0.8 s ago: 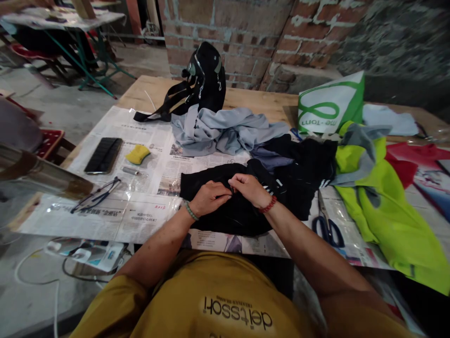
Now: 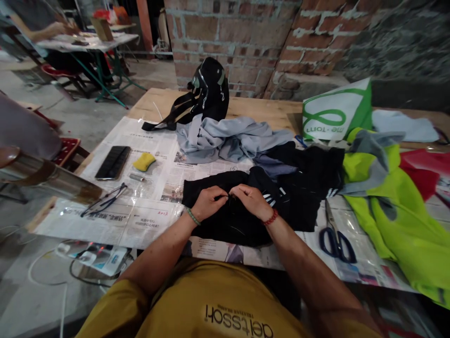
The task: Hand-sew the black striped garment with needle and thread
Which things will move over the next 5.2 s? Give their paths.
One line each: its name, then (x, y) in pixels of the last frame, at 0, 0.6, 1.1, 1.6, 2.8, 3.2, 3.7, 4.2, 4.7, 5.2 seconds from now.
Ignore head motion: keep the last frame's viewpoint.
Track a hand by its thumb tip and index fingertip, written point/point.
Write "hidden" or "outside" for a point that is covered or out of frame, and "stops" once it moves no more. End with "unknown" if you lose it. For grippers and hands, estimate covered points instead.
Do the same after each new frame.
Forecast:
black garment with white stripes: (255, 204) (258, 196) (258, 197) (257, 197) (257, 198) (255, 199) (252, 200) (246, 202) stops
sewing needle with thread: (230, 195) (231, 195) (233, 196) (234, 195) (235, 198) (239, 194) (239, 189) (261, 143) (274, 113) (277, 111)
right hand: (233, 189)/(232, 195) (232, 206)/(229, 196) (234, 199)/(233, 200) (238, 195)/(236, 196) (239, 195)/(237, 197) (248, 187)/(247, 188) (247, 177)/(248, 177) (271, 134)/(273, 135) (284, 102)/(284, 99) (288, 100)/(289, 95)

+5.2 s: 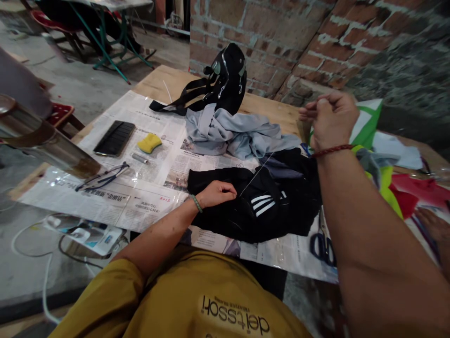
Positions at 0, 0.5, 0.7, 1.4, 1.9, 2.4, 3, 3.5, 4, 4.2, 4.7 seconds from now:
sewing needle with thread: (302, 113) (247, 181) (252, 181) (259, 199) (236, 197) (236, 198) (238, 199) (238, 199) (238, 192) (237, 192) (241, 192)
right hand: (318, 102)/(321, 98) (255, 174)/(254, 175) (259, 175)/(257, 176) (265, 200)/(259, 198) (236, 204)/(231, 208) (236, 204)/(232, 208) (237, 200)/(236, 206) (237, 200)/(241, 200) (257, 205)/(258, 201) (255, 205)/(255, 199) (265, 207)/(259, 202)

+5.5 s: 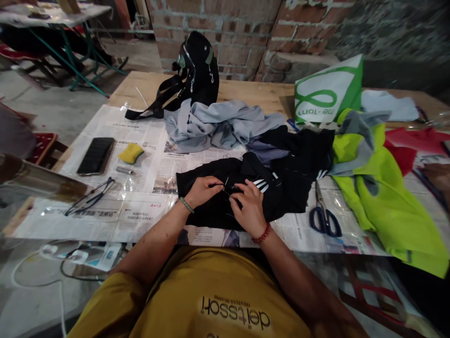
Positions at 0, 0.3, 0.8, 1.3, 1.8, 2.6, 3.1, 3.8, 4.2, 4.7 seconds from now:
black garment with white stripes: (247, 188) (247, 188) (247, 188) (247, 188) (249, 189) (255, 190) (255, 183) (250, 183) (252, 183) (253, 185)
sewing needle with thread: (226, 182) (225, 185) (226, 185) (226, 182) (234, 195) (234, 195) (234, 192) (221, 189) (230, 193) (231, 195)
left hand: (223, 187)/(224, 187) (222, 185)/(224, 187) (222, 185)/(223, 186) (221, 185)/(224, 186) (228, 199)/(232, 200) (225, 198)/(232, 198) (230, 197)/(234, 199) (219, 193)/(223, 193) (224, 199)/(230, 198) (224, 198)/(229, 197)
right hand: (233, 198)/(231, 198) (241, 211)/(246, 216) (245, 230)/(244, 229) (244, 207)/(243, 192) (266, 199)/(254, 192) (247, 242)/(245, 238) (224, 204)/(219, 204) (239, 253)/(220, 245) (269, 218)/(264, 212) (277, 216)/(276, 210)

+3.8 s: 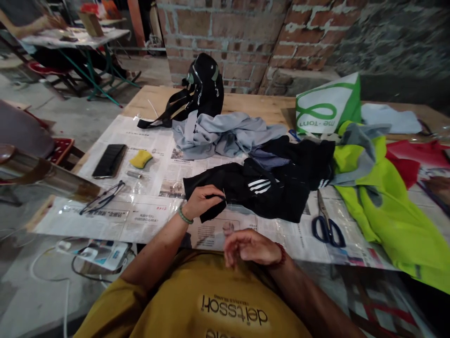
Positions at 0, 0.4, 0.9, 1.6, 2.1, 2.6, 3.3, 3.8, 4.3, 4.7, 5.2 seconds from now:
black garment with white stripes: (251, 189) (253, 190) (254, 191) (260, 192) (253, 200) (255, 196) (261, 190) (257, 187) stops
sewing needle with thread: (224, 194) (232, 198) (233, 200) (230, 202) (231, 198) (233, 193) (237, 182) (234, 186) stops
left hand: (222, 198)/(225, 198) (227, 204)/(232, 203) (227, 203)/(232, 202) (227, 203)/(230, 202) (223, 203)/(227, 201) (227, 209)/(229, 194) (226, 194)/(229, 183) (232, 189)/(234, 189) (230, 188)/(231, 188) (230, 189)/(232, 190) (232, 190)/(233, 191)
right hand: (240, 253)/(222, 246) (269, 224)/(265, 218) (277, 222)/(276, 216) (278, 205)/(269, 191) (238, 199)/(236, 200) (234, 192)/(232, 192) (238, 179)/(236, 181) (236, 181)/(235, 181) (235, 182)/(236, 184) (236, 183)/(236, 184) (235, 184)/(236, 181)

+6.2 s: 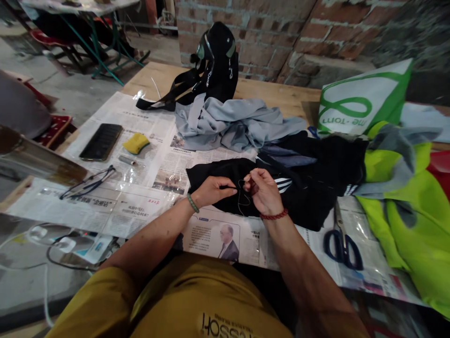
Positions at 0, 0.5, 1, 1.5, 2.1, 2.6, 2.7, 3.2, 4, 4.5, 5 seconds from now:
black garment with white stripes: (266, 191) (260, 192) stops
sewing needle with thread: (244, 183) (272, 167) (322, 147) (362, 126) (277, 150) (231, 183) (230, 183) (229, 185) (231, 184) (229, 188) (235, 193)
left hand: (236, 191)/(236, 193) (232, 190)/(232, 190) (231, 191)/(230, 191) (230, 191)/(230, 191) (222, 190)/(225, 188) (224, 189)/(226, 189) (224, 190)/(226, 189) (224, 190)/(227, 190) (227, 191)/(231, 192) (227, 187)/(229, 188) (223, 181)/(222, 183)
right hand: (254, 171)/(256, 174) (290, 155)/(290, 160) (351, 137)/(355, 136) (403, 115)/(412, 109) (284, 149)/(283, 147) (239, 180)/(231, 180) (237, 181)/(230, 182) (237, 182)/(228, 184) (230, 176)/(235, 182) (229, 182)/(234, 189) (244, 197)/(240, 193)

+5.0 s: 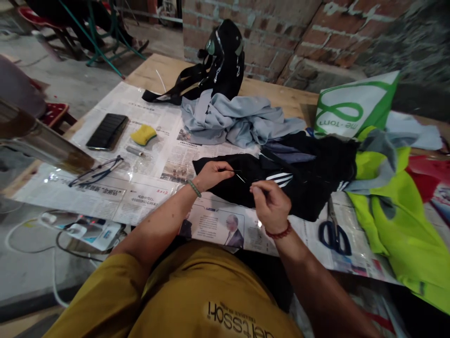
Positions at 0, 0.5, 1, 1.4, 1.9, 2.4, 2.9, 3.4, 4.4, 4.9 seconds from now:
sewing needle with thread: (246, 183) (238, 179) (235, 170) (244, 172) (246, 172) (251, 170) (273, 162) (292, 160) (308, 161) (321, 162)
left hand: (233, 173)/(232, 175) (235, 178)/(234, 179) (235, 172)/(234, 173) (240, 175)/(236, 177) (243, 177)/(238, 180) (239, 176)/(234, 178) (237, 177)/(233, 179) (236, 176)/(232, 178) (228, 169)/(225, 170) (227, 169)/(224, 169)
right hand: (256, 187)/(251, 183) (240, 183)/(237, 179) (238, 171)/(235, 170) (252, 168)/(249, 170) (251, 168)/(254, 170) (268, 163)/(265, 164) (299, 157)/(295, 159) (321, 158)/(317, 160) (330, 165)/(330, 165) (335, 171)/(343, 166)

